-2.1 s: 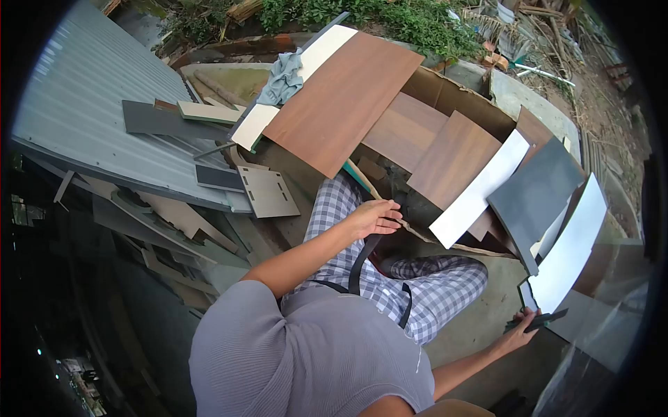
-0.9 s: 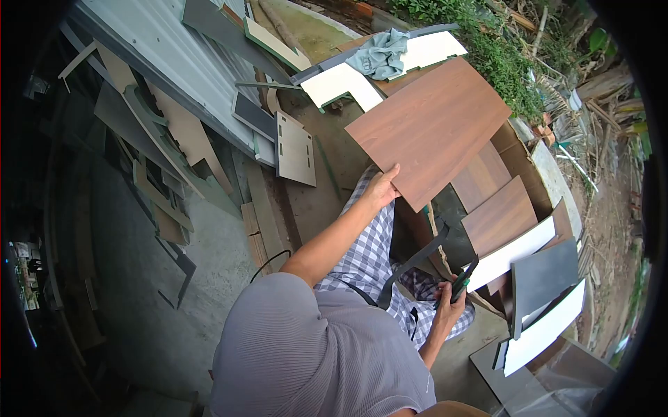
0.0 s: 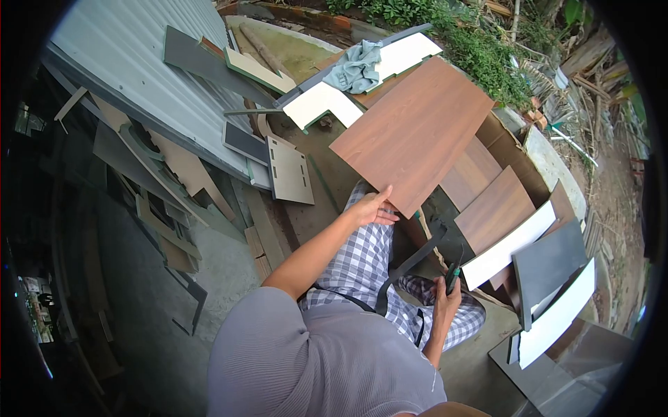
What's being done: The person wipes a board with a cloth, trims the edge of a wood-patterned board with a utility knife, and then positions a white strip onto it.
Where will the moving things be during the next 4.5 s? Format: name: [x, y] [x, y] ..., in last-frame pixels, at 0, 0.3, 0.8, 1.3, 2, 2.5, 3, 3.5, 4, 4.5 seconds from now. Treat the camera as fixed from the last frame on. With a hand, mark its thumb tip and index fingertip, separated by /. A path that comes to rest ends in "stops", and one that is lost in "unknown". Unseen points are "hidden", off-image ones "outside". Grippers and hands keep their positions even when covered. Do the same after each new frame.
green and black utility knife: [453, 275] [452, 264] [442, 254] [438, 253] [437, 259] [434, 257] [431, 253] [430, 257] [434, 248] [441, 254]
light blue cloth: [348, 75] [348, 75] [341, 57] [318, 71] [302, 80] [301, 84] [293, 73] [265, 200] [249, 258] [153, 248]
left hand: [392, 189]/[396, 201] [361, 102]/[353, 100] [331, 55]/[332, 50] [307, 86]/[310, 80] [287, 114]/[270, 114] [321, 70]/[308, 65] [286, 76]/[280, 75] [245, 210]/[241, 208] [232, 259]/[233, 260] [167, 241]/[168, 241]
right hand: [443, 277]/[447, 271] [443, 265]/[445, 261] [433, 258]/[437, 254] [429, 255]/[433, 251] [426, 261]/[431, 257] [422, 260]/[428, 257] [419, 255]/[424, 251] [419, 261]/[423, 256] [423, 254]/[427, 247] [429, 258]/[434, 253]

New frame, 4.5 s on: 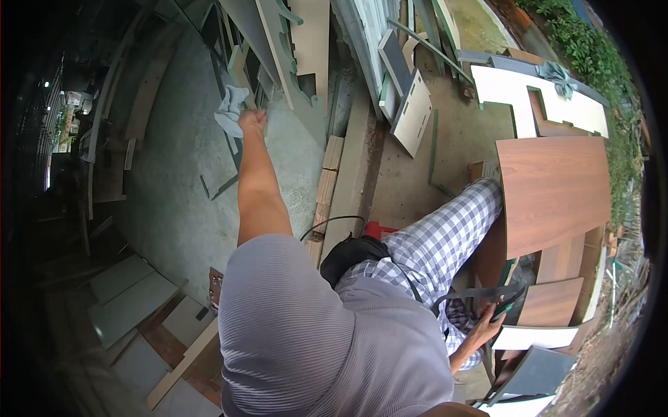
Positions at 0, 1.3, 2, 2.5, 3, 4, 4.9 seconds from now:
large wood-patterned board: [557, 194] [558, 192] [575, 207] [589, 220] [581, 270] [564, 263] [581, 289]
green and black utility knife: [503, 308] [490, 321] [487, 329] [490, 327] [532, 343] [522, 356] [594, 324]
light blue cloth: [231, 111] [246, 126] stops
left hand: [250, 109]/[250, 109] [522, 179]/[519, 179] [543, 203]/[545, 194] [552, 232]/[557, 205] [519, 296]/[525, 278] [488, 305]/[498, 300] [504, 325]/[529, 304]
right hand: [494, 304]/[498, 301] [485, 320]/[490, 318] [481, 329]/[489, 325] [481, 328]/[489, 324] [523, 345]/[532, 338] [514, 371]/[529, 360] [582, 342]/[600, 326]

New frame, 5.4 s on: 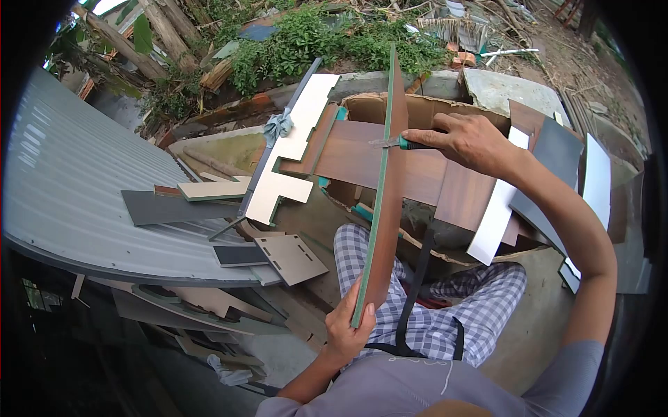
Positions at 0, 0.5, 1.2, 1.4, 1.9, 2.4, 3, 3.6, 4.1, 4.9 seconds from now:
large wood-patterned board: [387, 182] [385, 173] [380, 160] [378, 156] [385, 160] [383, 207] [413, 164] [397, 142] [400, 148] [355, 196]
green and black utility knife: [405, 143] [409, 115] [407, 67] [400, 76] [440, 57] [455, 164] [420, 61] [422, 111] [420, 113] [456, 211]
left hand: [370, 306]/[358, 277] [368, 309]/[355, 277] [367, 307]/[354, 275] [363, 307]/[348, 276] [365, 308]/[353, 277] [361, 305]/[347, 266] [364, 265]/[350, 234] [352, 264]/[339, 235] [353, 260]/[342, 231] [304, 252]/[304, 234]
right hand: [443, 144]/[405, 132] [439, 121]/[409, 104] [430, 71]/[404, 59] [424, 79]/[398, 67] [450, 65]/[438, 47] [468, 177]/[458, 151] [430, 72]/[425, 64] [429, 117]/[425, 110] [427, 118]/[426, 113] [447, 222]/[444, 215]

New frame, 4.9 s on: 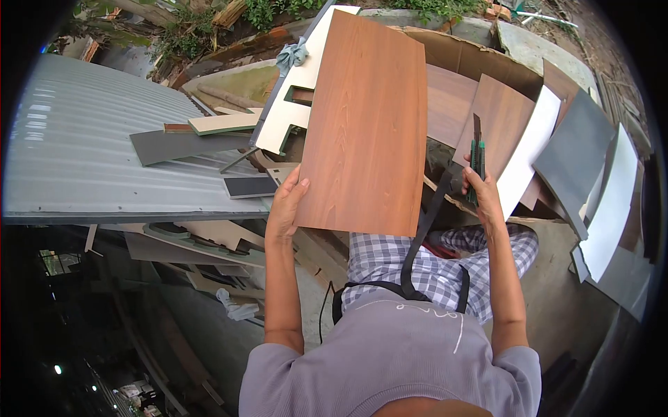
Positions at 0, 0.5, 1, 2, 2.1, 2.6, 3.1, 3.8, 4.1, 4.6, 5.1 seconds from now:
large wood-patterned board: [366, 123] [375, 134] [374, 137] [460, 112] [470, 117] [474, 120] [463, 113] [455, 120] stops
green and black utility knife: [477, 156] [445, 199] [439, 208] [498, 195] [499, 195] [497, 200] [476, 225] [446, 202] [380, 175] [327, 87] [326, 76]
left hand: [309, 181]/[312, 163] [317, 184]/[322, 178] [337, 193]/[308, 171] [388, 130]/[387, 139] [398, 125]/[395, 131] [400, 122]/[396, 127] [399, 123]/[393, 119] [439, 230]/[445, 217] [379, 190]/[386, 191] [326, 89]/[319, 93] [328, 92]/[314, 85]
right hand: [466, 166]/[464, 158] [438, 213]/[437, 204] [430, 220]/[430, 212] [491, 211]/[493, 206] [494, 211]/[496, 204] [490, 216]/[490, 210] [469, 240]/[469, 232] [446, 210]/[431, 206] [418, 227]/[408, 227] [437, 240]/[431, 238] [444, 249]/[441, 246]

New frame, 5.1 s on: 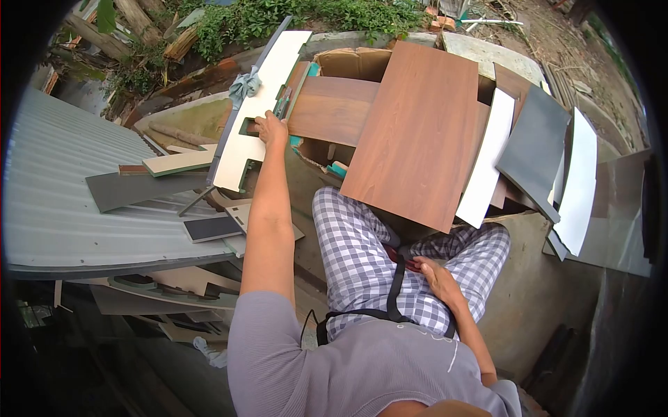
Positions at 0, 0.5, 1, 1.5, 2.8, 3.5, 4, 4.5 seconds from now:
dark gray board: [535, 146] [535, 146] [535, 146] [537, 146] [575, 182] stops
short white strip: hidden hidden hidden hidden [518, 174] [518, 174] [520, 177] [514, 204]
small reddish-brown board: hidden hidden hidden hidden [537, 142] [537, 142] [537, 142] [528, 155]
left hand: [284, 121]/[269, 116] [388, 125]/[372, 113] [391, 133]/[376, 121] [392, 134]/[379, 119] stops
right hand: [424, 264]/[419, 261] [468, 215]/[492, 198] [447, 180]/[465, 163] [529, 200]/[550, 184] [588, 240]/[591, 221] [577, 214]/[584, 204] [514, 179]/[530, 185] [504, 214]/[523, 218]

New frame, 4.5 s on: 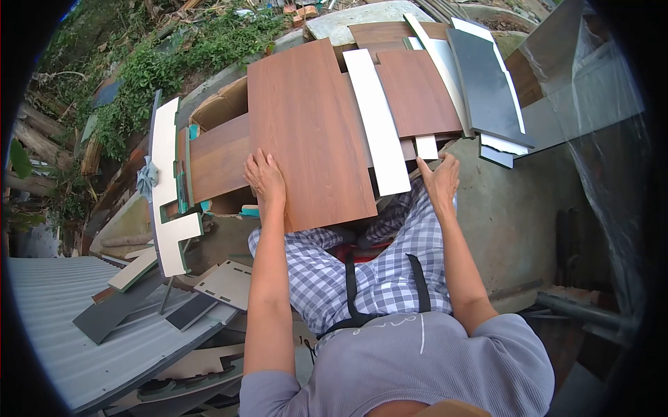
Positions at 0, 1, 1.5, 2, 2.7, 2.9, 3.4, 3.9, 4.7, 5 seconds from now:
large wood-patterned board: [307, 132] [307, 132] [307, 132] [307, 132] [305, 134] [305, 132] [295, 143] stops
short white strip: [426, 147] [431, 149] [442, 177] [447, 207] [273, 183] [273, 183] [273, 183] [278, 176] [281, 150] [271, 124]
right hand: [420, 163]/[444, 155] [419, 156]/[445, 131] [435, 221]/[457, 195] [469, 261]/[463, 243] [342, 192]/[357, 163] [344, 188]/[359, 161] [344, 173]/[357, 151] [309, 194]/[311, 172] [322, 175]/[320, 157] [308, 148]/[307, 132]

